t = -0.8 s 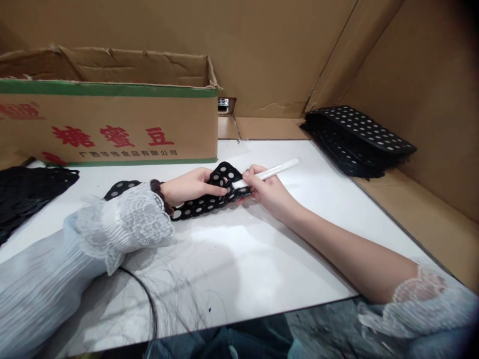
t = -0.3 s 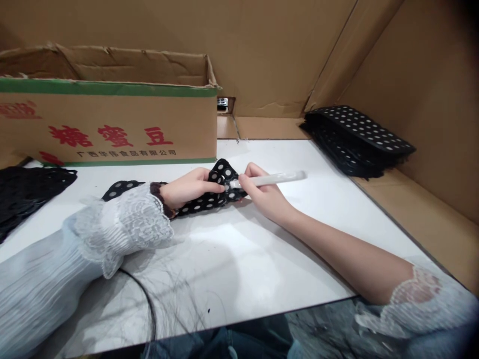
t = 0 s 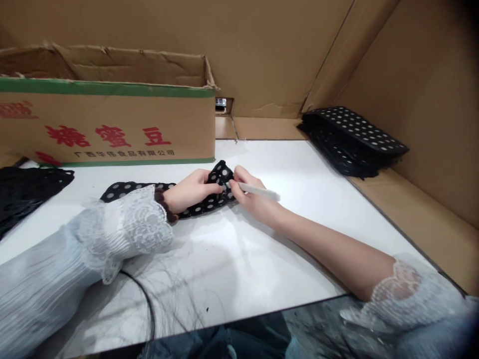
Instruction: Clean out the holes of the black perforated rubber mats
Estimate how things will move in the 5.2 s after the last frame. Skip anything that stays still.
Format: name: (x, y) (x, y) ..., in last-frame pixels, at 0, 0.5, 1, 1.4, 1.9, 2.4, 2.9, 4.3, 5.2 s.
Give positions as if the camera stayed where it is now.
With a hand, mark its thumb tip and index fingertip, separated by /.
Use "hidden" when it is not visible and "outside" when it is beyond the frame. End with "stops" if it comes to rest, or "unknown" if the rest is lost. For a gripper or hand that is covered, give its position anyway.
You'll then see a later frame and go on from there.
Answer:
black perforated rubber mat: (202, 202) (200, 205) (199, 211) (197, 203) (197, 203) (198, 202) (196, 198) (200, 208) (203, 207)
white pen-shaped tool: (254, 190) (260, 183) (264, 175) (268, 177) (256, 190) (265, 181) (266, 174) (267, 175) (275, 174)
left hand: (224, 189)/(225, 192) (223, 188)/(226, 191) (234, 207)/(237, 194) (228, 195)/(232, 190) (228, 192)/(231, 187) (227, 193)/(231, 189) (228, 190)/(231, 189) (231, 186)/(233, 177) (224, 180)/(230, 181)
right hand: (233, 182)/(242, 188) (237, 178)/(246, 185) (238, 182)/(248, 186) (239, 179)/(247, 185) (235, 182)/(243, 187) (237, 178)/(245, 186) (240, 175)/(247, 185) (241, 185)/(253, 190) (246, 170)/(254, 181)

